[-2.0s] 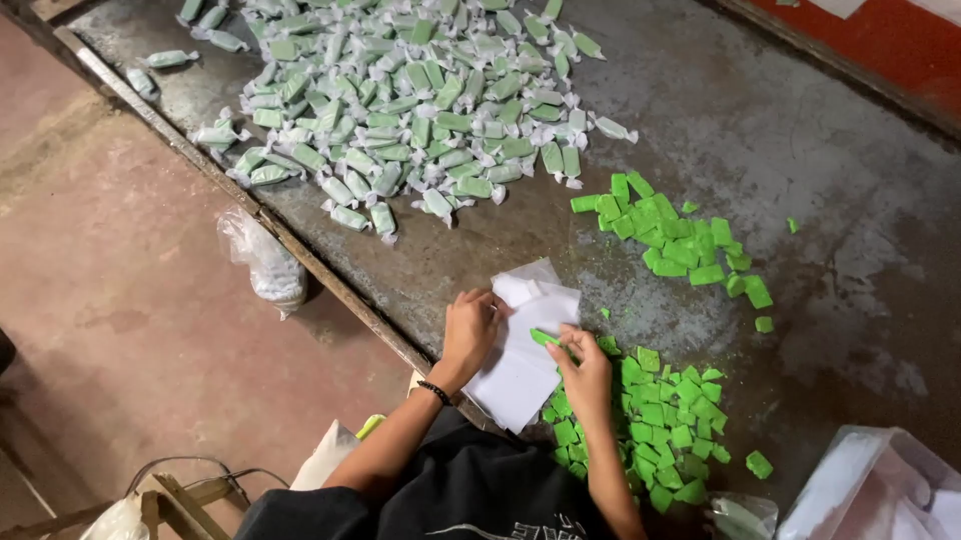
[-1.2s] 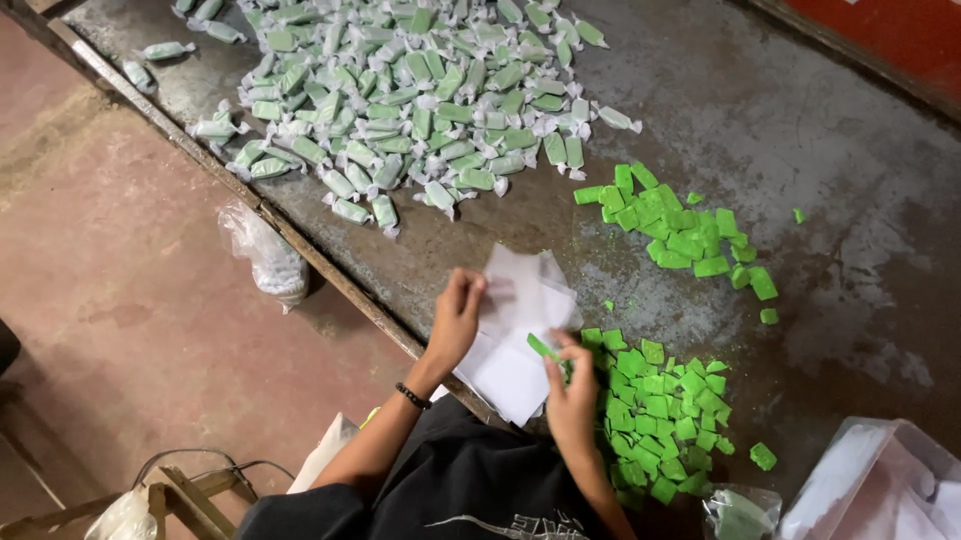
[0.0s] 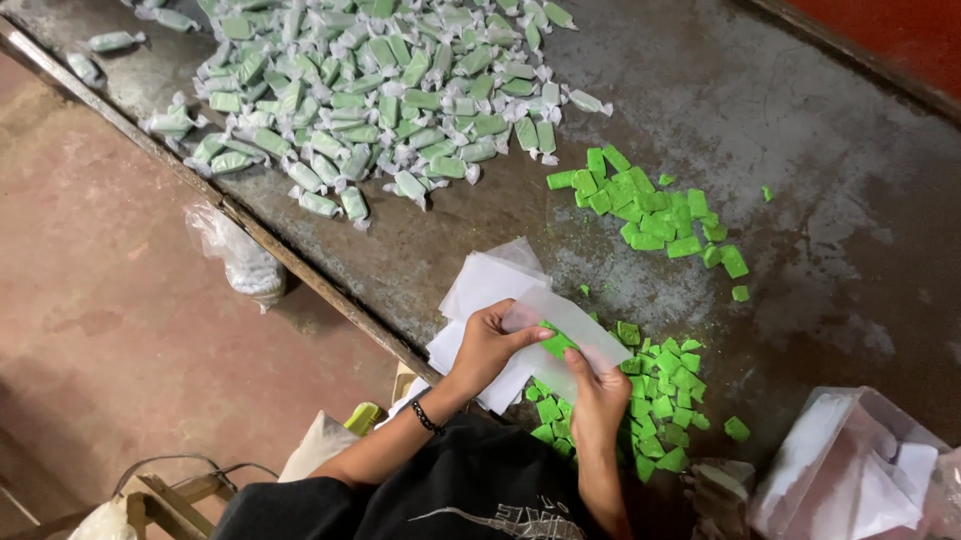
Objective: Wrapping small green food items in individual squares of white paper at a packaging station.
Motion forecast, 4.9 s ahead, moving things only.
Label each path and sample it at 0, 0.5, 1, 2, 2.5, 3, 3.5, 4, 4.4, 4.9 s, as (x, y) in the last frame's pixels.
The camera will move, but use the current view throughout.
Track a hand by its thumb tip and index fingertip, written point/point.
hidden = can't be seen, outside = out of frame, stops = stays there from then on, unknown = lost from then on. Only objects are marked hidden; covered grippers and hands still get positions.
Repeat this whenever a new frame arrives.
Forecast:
green rectangular candy: (556, 341) (556, 352) (566, 349) (581, 365) (574, 373) hidden hidden hidden hidden hidden
white paper wrapper: (568, 333) (570, 339) (571, 333) (581, 365) (574, 373) hidden hidden hidden hidden hidden
green rectangular candy: (733, 261) (733, 261) (733, 261) (733, 261) (733, 261) (733, 261) (709, 282) (677, 316) (561, 331) (559, 341)
white paper wrapper: hidden hidden hidden hidden hidden (502, 303) (493, 296) (508, 302) (551, 316) (561, 331)
green rectangular candy: (683, 247) (683, 247) (683, 247) (683, 247) (683, 247) (683, 247) (660, 274) (656, 286) stops
left hand: (550, 334)/(543, 324) (552, 369)/(562, 352) (560, 344)/(548, 296) (564, 372)/(581, 353) (569, 401)/(560, 389) (476, 292)/(451, 274) (453, 286)/(452, 285) (495, 289)/(493, 289) (555, 321)/(545, 301) (555, 329)/(548, 323)
right hand: (567, 354)/(581, 335) (577, 357)/(582, 331) (580, 356)/(630, 316) (610, 359)/(612, 358) (579, 354)/(592, 354) (709, 295)/(733, 277) (730, 285)/(718, 268) (679, 317)/(689, 313) (549, 354)/(559, 336) (565, 354)/(574, 341)

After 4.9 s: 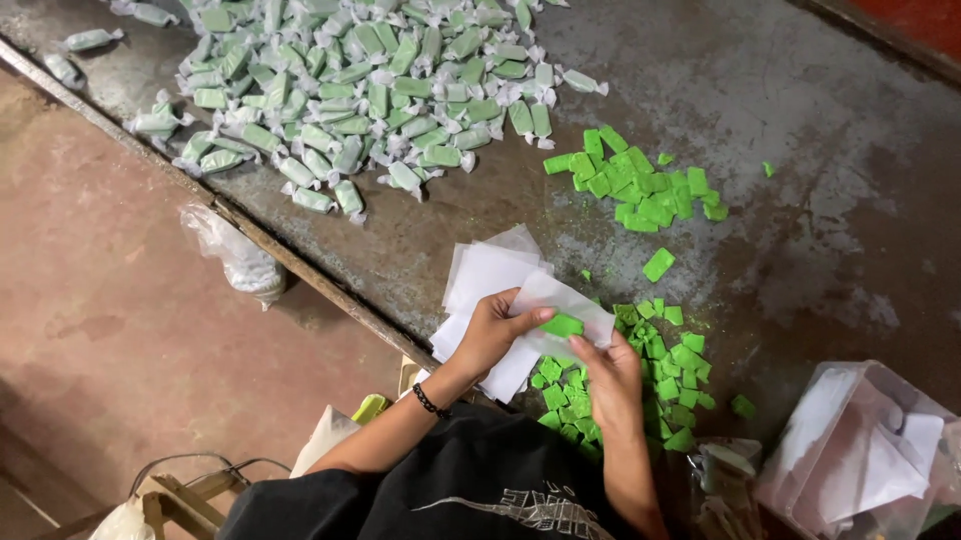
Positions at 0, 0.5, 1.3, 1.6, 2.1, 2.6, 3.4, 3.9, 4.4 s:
green rectangular candy: (562, 324) (564, 329) (565, 344) (558, 338) (559, 342) (571, 340) (563, 344) (566, 356) (578, 348)
white paper wrapper: (563, 314) (555, 305) (568, 337) (570, 333) (568, 336) (575, 341) (568, 337) (569, 356) (578, 348)
left hand: (557, 312)/(550, 306) (556, 314)/(551, 320) (559, 325)/(557, 331) (556, 325)/(547, 323) (559, 329)/(542, 318) (516, 313)/(521, 298) (566, 358)/(539, 279) (557, 363)/(557, 350) (559, 355)/(559, 354)
right hand: (568, 337)/(577, 323) (558, 339)/(567, 348) (616, 328)/(586, 323) (582, 345)/(581, 341) (567, 349)/(573, 340) (583, 353)/(584, 347) (573, 350)/(606, 303) (573, 375)/(576, 351) (604, 346)/(614, 344)

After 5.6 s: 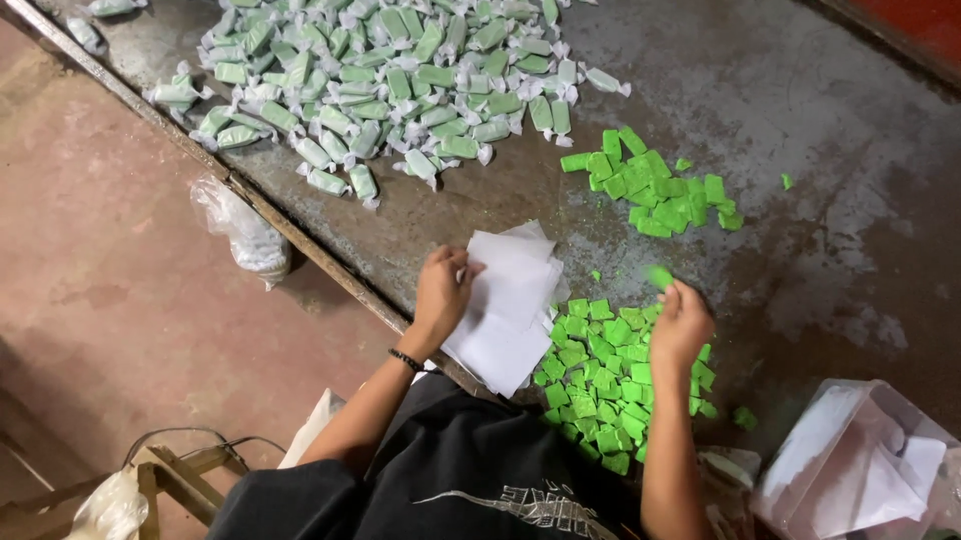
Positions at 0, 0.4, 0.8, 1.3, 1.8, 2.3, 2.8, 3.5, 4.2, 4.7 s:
green rectangular candy: (661, 278) (574, 310) (577, 315) (584, 323) (576, 322) (583, 354) (581, 342) (580, 340) (560, 309) hidden
white paper wrapper: (510, 272) (567, 302) (579, 309) (589, 319) (595, 321) (587, 352) (579, 341) (579, 340) (560, 309) hidden
left hand: (483, 270)/(476, 274) (564, 307)/(553, 277) (568, 314)/(557, 282) (553, 329)/(570, 287) (585, 335)/(572, 310) (578, 354)/(577, 346) (571, 364)/(566, 338) (562, 352)/(574, 322) (547, 328)/(549, 331) (472, 280)/(461, 276)
right hand: (668, 290)/(668, 282) (595, 317)/(595, 313) (597, 323)/(638, 291) (599, 330)/(602, 325) (584, 337)/(637, 290) (599, 349)/(598, 344) (591, 350)/(602, 344) (607, 336)/(605, 335) (589, 302)/(593, 303) (650, 279)/(650, 272)

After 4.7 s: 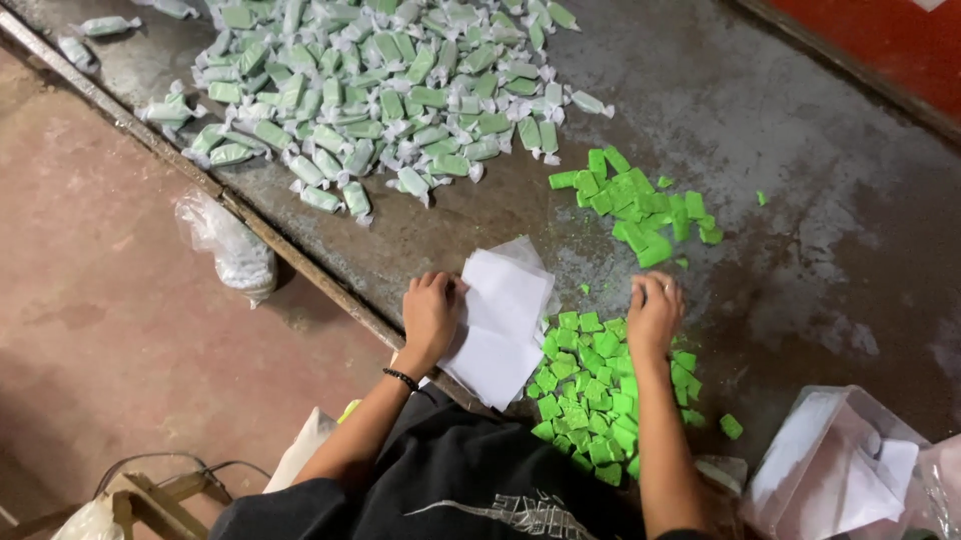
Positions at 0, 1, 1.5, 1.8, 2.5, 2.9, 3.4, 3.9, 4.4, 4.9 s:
green rectangular candy: (653, 255) (638, 264) (628, 276) (630, 274) (619, 284) (504, 319) (538, 310) (537, 322) (545, 331) (553, 336)
white paper wrapper: (503, 293) (504, 281) (504, 286) (503, 289) (489, 265) (472, 262) (534, 294) (538, 310) (541, 321) (558, 324)
left hand: (462, 292)/(452, 287) (467, 281)/(432, 245) (463, 283)/(476, 264) (465, 284)/(447, 248) (448, 265)/(444, 260) (430, 261)/(424, 269) (522, 310)/(505, 279) (533, 314)/(527, 296) (539, 330)/(536, 315) (544, 355)/(551, 338)
right hand: (635, 288)/(635, 281) (632, 278)/(641, 271) (629, 284)/(638, 281) (626, 281)/(637, 278) (613, 291)/(621, 284) (509, 323)/(513, 319) (547, 313)/(554, 303) (551, 319)/(568, 292) (552, 328)/(558, 322) (559, 332)/(560, 323)

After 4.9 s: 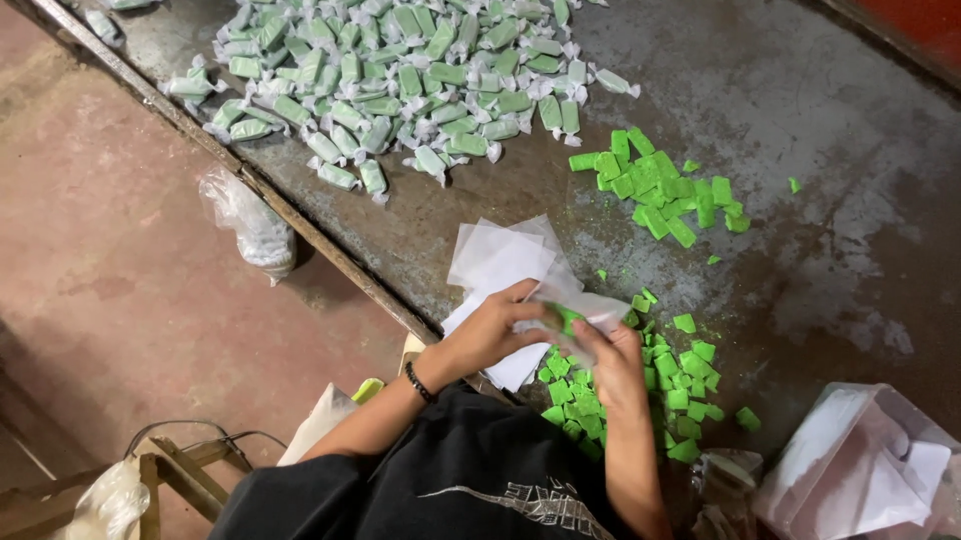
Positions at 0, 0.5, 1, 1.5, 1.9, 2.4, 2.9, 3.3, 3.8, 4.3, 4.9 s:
green rectangular candy: (566, 318) (559, 320) (560, 323) (564, 345) (564, 341) (560, 322) (578, 323) (572, 343) (394, 214) (172, 53) (172, 53)
white paper wrapper: (572, 310) (570, 317) (567, 311) (567, 343) (569, 341) (560, 322) (578, 323) (572, 343) (394, 214) (172, 53) (172, 53)
green rectangular candy: (682, 231) (682, 231) (682, 231) (682, 231) (682, 231) (682, 231) (682, 231) (682, 231) (682, 232) (661, 285) (633, 315)
left hand: (556, 342)/(564, 325) (559, 321)/(546, 313) (522, 284)/(490, 225) (562, 343)/(565, 335) (556, 345)/(551, 331) (543, 327)/(551, 308) (555, 326)/(557, 328) (561, 366)/(551, 356) (466, 275)/(449, 267) (468, 258)/(451, 260) (468, 246)/(452, 225)
right hand: (573, 319)/(575, 311) (586, 323)/(588, 336) (575, 327)/(617, 286) (580, 336)/(574, 328) (543, 355)/(561, 330) (579, 319)/(582, 313) (607, 318)/(614, 323) (585, 319)/(598, 319) (656, 253)/(672, 229) (669, 288)/(669, 277) (638, 312)/(642, 305)

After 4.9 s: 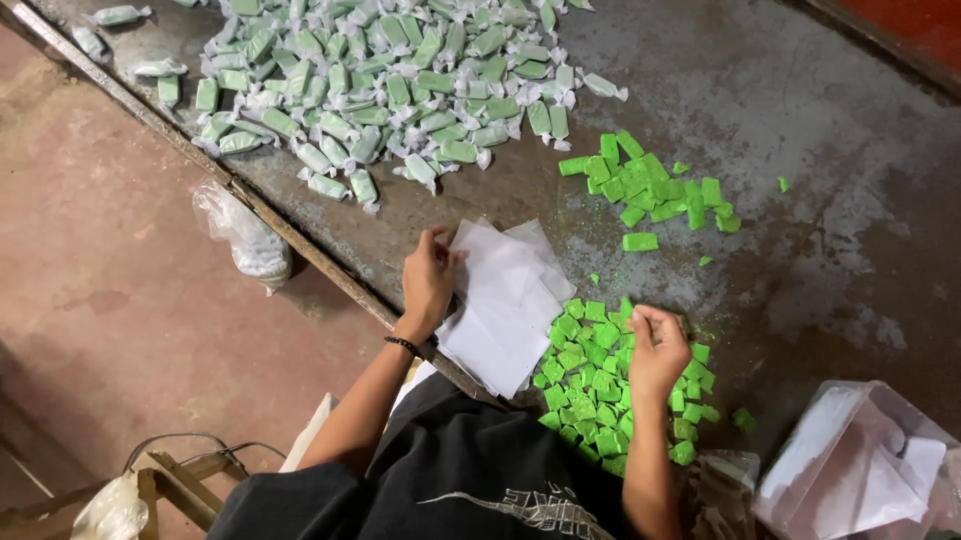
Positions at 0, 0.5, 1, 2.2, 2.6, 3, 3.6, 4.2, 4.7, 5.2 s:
green rectangular candy: (629, 318) (602, 302) (562, 319) (564, 322) (563, 326) (564, 333) (561, 334) (556, 340) (561, 339) (563, 349)
white paper wrapper: (495, 264) (492, 264) (550, 309) (573, 320) (569, 321) (570, 330) (572, 335) (568, 331) (571, 336) (567, 340)
left hand: (463, 252)/(446, 232) (486, 263)/(477, 260) (530, 285)/(532, 293) (561, 323)/(557, 314) (558, 324)/(556, 306) (563, 342)/(562, 310) (556, 341)/(556, 312) (551, 352)/(557, 332) (551, 335)/(541, 327) (556, 347)/(557, 315)
right hand: (635, 314)/(639, 308) (614, 313)/(622, 311) (579, 336)/(578, 339) (581, 337)/(581, 331) (577, 337)/(575, 336) (585, 338)/(577, 346) (575, 344)/(578, 343) (572, 344)/(574, 337) (569, 380)/(592, 356) (563, 366)/(622, 317)

